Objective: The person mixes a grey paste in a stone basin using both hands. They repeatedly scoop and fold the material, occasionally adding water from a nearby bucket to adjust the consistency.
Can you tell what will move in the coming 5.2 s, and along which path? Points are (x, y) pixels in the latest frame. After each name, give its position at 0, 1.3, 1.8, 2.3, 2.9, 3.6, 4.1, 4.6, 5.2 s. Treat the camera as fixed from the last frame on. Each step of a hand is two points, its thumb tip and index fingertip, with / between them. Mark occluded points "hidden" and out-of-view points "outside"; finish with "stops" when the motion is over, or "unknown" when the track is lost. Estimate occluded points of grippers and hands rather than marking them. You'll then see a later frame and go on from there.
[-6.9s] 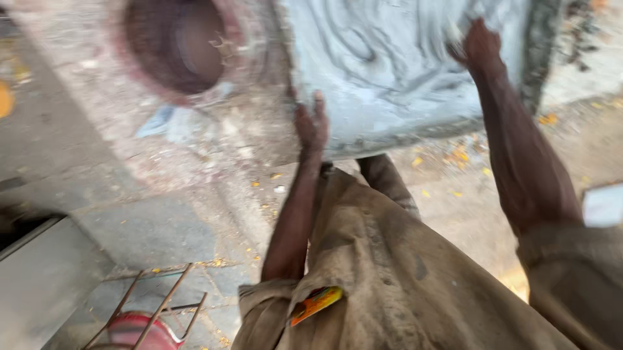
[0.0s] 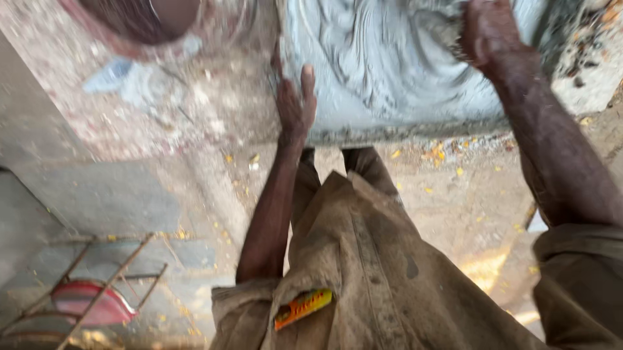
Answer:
reddish water bucket: (151, 17) (151, 17) (151, 17) (151, 17) (151, 17) outside outside outside (181, 31)
left hand: (306, 67)/(281, 52) (309, 65)/(286, 42) (302, 58)/(270, 31) (312, 56)/(273, 38) (258, 71)/(203, 26) (234, 34)/(210, 6) (225, 43)/(192, 11) (226, 46)/(198, 18) (203, 126)/(182, 84)
right hand: (440, 22)/outside (414, 81)/(400, 48) (338, 52)/(323, 4) unknown

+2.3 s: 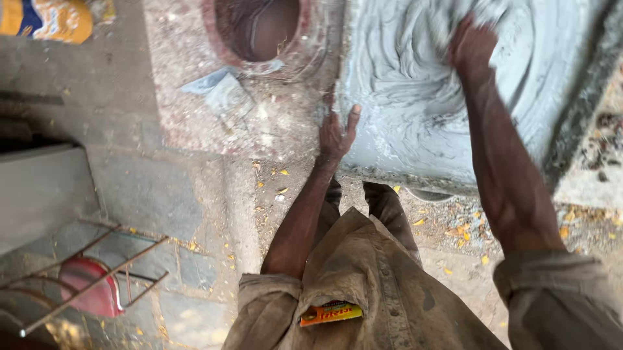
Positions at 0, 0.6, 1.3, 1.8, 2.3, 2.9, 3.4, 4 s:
reddish water bucket: (263, 31) (263, 31) (274, 24) (265, 27) (264, 35) (276, 47) (418, 103) (495, 92)
left hand: (359, 104)/(330, 86) (315, 97)/(285, 59) (303, 74)/(291, 53) (294, 79)/(278, 53) (294, 82)/(280, 59) (261, 125)/(257, 93) (355, 200)/(351, 148) (450, 131)/(414, 78)

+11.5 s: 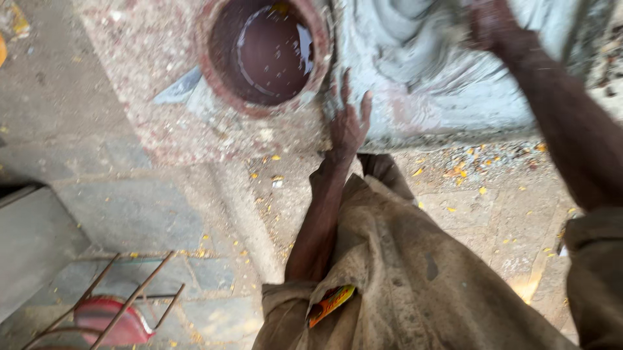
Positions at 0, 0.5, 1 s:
left hand: (371, 92)/(346, 66) (363, 101)/(338, 80) (364, 94)/(338, 70)

